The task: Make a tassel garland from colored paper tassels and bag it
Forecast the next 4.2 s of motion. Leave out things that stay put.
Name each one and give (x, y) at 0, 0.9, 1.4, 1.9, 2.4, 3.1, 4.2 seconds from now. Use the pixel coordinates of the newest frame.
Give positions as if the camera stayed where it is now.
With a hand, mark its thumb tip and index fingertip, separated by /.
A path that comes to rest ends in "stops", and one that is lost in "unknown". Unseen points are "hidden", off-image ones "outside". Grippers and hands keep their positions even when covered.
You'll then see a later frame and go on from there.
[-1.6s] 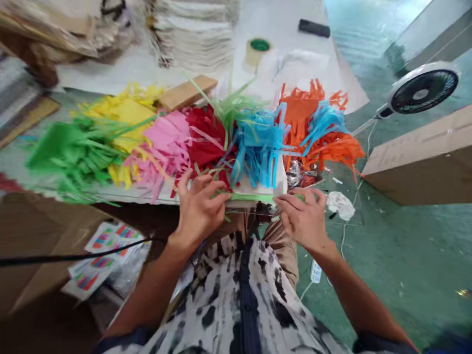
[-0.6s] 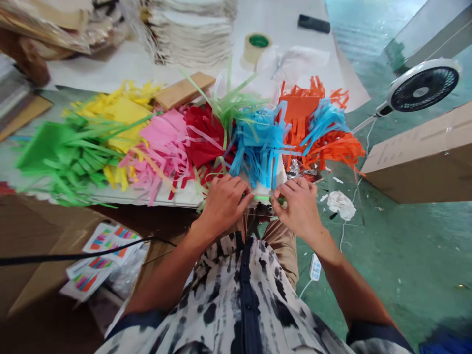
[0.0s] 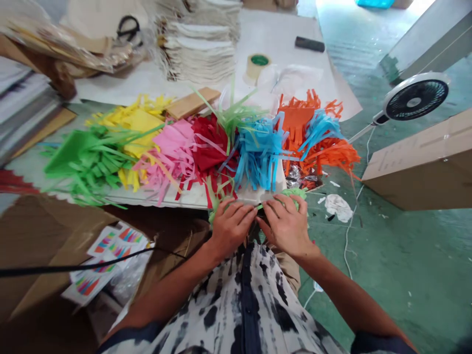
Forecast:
light green paper tassel: (260, 206) (251, 243) (253, 226) (234, 199) (215, 177) (227, 207) (232, 214)
left hand: (252, 218)/(259, 212) (263, 225)/(261, 220) (261, 212)/(257, 217) (243, 181)/(239, 181) (193, 143)/(194, 148) (248, 195)/(242, 191) (251, 201)/(240, 196)
right hand: (262, 215)/(259, 206) (270, 210)/(255, 206) (259, 206)/(253, 206) (266, 87)/(265, 93) (258, 99)/(266, 109) (245, 187)/(240, 185) (255, 196)/(253, 192)

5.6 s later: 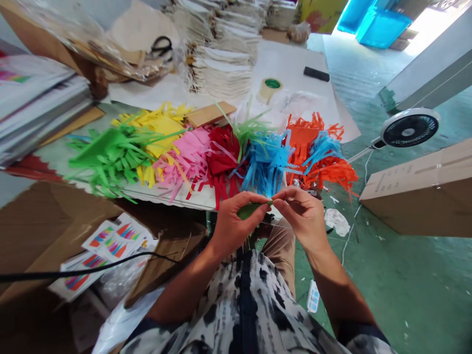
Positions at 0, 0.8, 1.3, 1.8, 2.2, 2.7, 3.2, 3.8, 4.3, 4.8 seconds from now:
light green paper tassel: (251, 209) (254, 210) (254, 210) (259, 216) (261, 212) (251, 98) (251, 130) stops
yellow fringed paper tassel: (164, 127) (164, 127) (164, 127) (164, 127) (164, 127) (164, 127) (164, 127) (164, 127) (159, 133) (149, 79)
stack of green fringed paper: (111, 154) (111, 154) (111, 154) (111, 154) (111, 154) (111, 154) (111, 154) (91, 145) (78, 158) (83, 157)
left hand: (271, 206)/(270, 205) (270, 205)/(269, 206) (270, 207)/(271, 207) (273, 214)/(272, 220) (264, 209)/(265, 216) (221, 188)/(223, 188) (146, 168)/(137, 154) (60, 136)/(52, 128) (82, 151)/(79, 138) (78, 130)/(87, 126)
right hand: (273, 202)/(272, 201) (273, 208)/(274, 200) (282, 203)/(283, 202) (286, 201)/(285, 207) (267, 199)/(264, 211) (240, 123)/(227, 117) (146, 262)/(52, 276) (143, 123)/(143, 127) (160, 118)/(152, 119) (139, 49)/(143, 57)

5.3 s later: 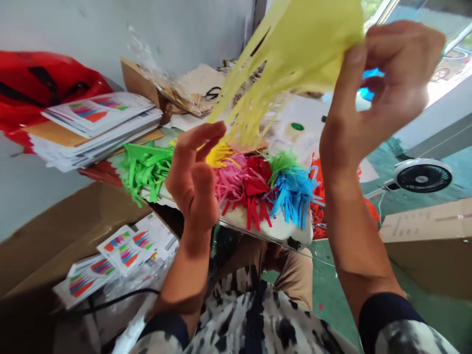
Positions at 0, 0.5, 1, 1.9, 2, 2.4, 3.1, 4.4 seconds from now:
yellow fringed paper tassel: (302, 44) (308, 216) (346, 281) (319, 315) (323, 314) (293, 240) (299, 238) (313, 243)
left hand: (203, 170)/(221, 129) (315, 224)/(299, 198) (348, 299)/(348, 299) (333, 298)/(322, 285) (334, 288)/(319, 277) (294, 215)/(290, 210) (301, 252)/(307, 247) (310, 254)/(314, 247)
right hand: (370, 49)/(344, 61) (335, 247)/(338, 248) (404, 321)/(372, 275) (354, 304)/(329, 288) (350, 294)/(340, 293) (319, 238)/(323, 243) (320, 259)/(312, 248) (373, 257)/(371, 244)

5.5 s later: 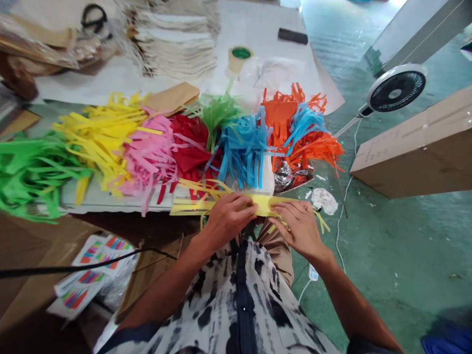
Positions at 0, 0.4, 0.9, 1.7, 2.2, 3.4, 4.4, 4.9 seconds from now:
left hand: (255, 213)/(258, 207) (247, 204)/(243, 206) (244, 194)/(236, 196) (247, 212)/(263, 207) (257, 219)/(267, 208) (245, 205)/(242, 208) (257, 216)/(262, 215) (254, 210)/(251, 209)
right hand: (271, 218)/(269, 210) (277, 208)/(277, 210) (275, 201)/(282, 206) (272, 216)/(265, 205) (272, 217)/(270, 209) (279, 207)/(282, 209) (275, 217)/(269, 214) (276, 214)/(276, 213)

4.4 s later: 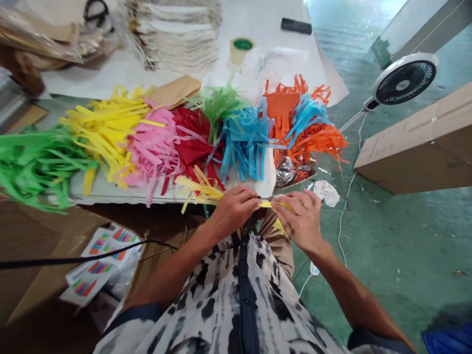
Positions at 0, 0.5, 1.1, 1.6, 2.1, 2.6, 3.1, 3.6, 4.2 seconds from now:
yellow fringed paper tassel: (265, 205) (264, 203) (263, 202) (264, 202) (244, 210) (196, 191) (186, 190) (189, 196) (185, 194)
left hand: (259, 207)/(263, 206) (256, 201)/(253, 200) (250, 202)/(260, 203) (259, 207)/(263, 205) (251, 200)/(247, 203) (195, 170)/(195, 175) (180, 161)/(187, 165) (186, 170)/(192, 168) (179, 167)/(183, 168)
right hand: (276, 209)/(270, 205) (278, 205)/(277, 205) (277, 206)/(268, 199) (270, 202)/(268, 198) (252, 186)/(248, 188) (241, 74)/(238, 76) (247, 105)/(245, 102) (247, 103)/(245, 99) (245, 102)/(242, 97)

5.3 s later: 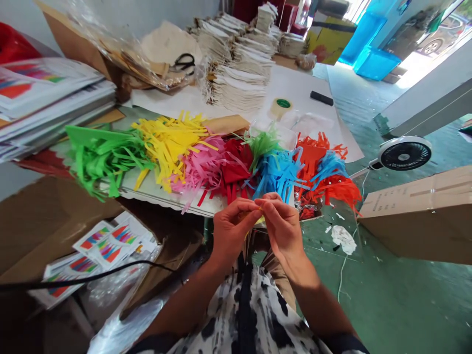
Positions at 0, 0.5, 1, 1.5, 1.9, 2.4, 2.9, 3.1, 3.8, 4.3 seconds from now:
yellow fringed paper tassel: (251, 224) (254, 227) (247, 224) (250, 227) (257, 227) (259, 224) (262, 227) (264, 227) (269, 226) (272, 227)
left hand: (263, 211)/(260, 211) (261, 216)/(259, 215) (263, 219)/(261, 217) (269, 223)/(269, 221) (275, 223)/(274, 220) (282, 223)/(274, 220) (284, 225)/(279, 224) (284, 225)/(279, 225) (288, 228)/(280, 224) (290, 229)/(283, 227)
right hand: (264, 203)/(258, 202) (266, 210)/(264, 206) (271, 214)/(265, 213) (275, 216)/(268, 214) (283, 218)/(277, 217) (282, 217)/(281, 213) (284, 221)/(283, 220) (284, 223)/(283, 221) (289, 224)/(287, 221) (291, 226)/(289, 223)

